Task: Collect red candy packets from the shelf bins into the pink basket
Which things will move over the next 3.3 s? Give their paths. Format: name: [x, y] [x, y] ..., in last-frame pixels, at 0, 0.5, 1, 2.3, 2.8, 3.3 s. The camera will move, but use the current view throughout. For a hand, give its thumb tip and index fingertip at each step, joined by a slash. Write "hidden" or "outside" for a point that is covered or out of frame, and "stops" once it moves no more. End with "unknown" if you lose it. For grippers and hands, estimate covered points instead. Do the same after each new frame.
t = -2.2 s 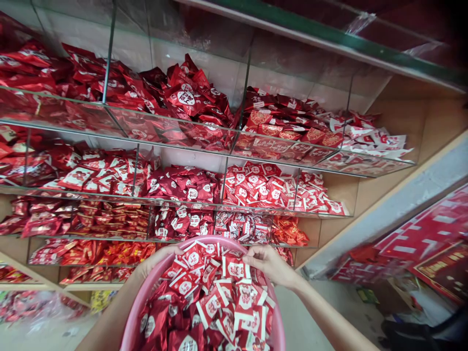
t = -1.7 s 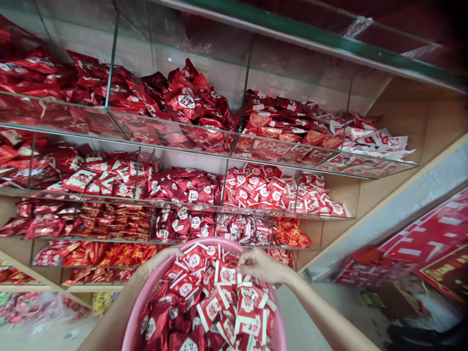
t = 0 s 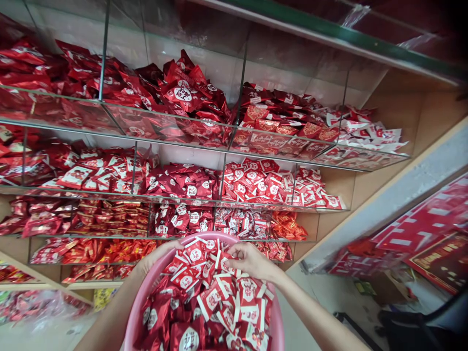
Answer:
pink plastic basket: [204, 301] [203, 301] [203, 302] [203, 288] hidden hidden
red and white candy packet: hidden hidden hidden hidden [261, 183] [229, 208]
right hand: [225, 263]/[227, 261] [230, 268]/[230, 265] [229, 275]/[229, 270] [254, 189]/[257, 190] [259, 180]/[257, 186] [243, 207]/[240, 212]

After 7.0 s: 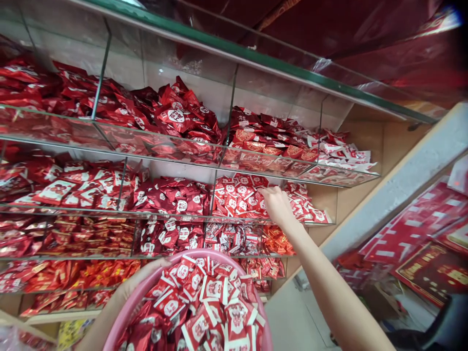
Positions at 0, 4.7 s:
pink plastic basket: [189, 312] [188, 324]
right hand: [266, 196]/[258, 192] [235, 234]/[233, 240]

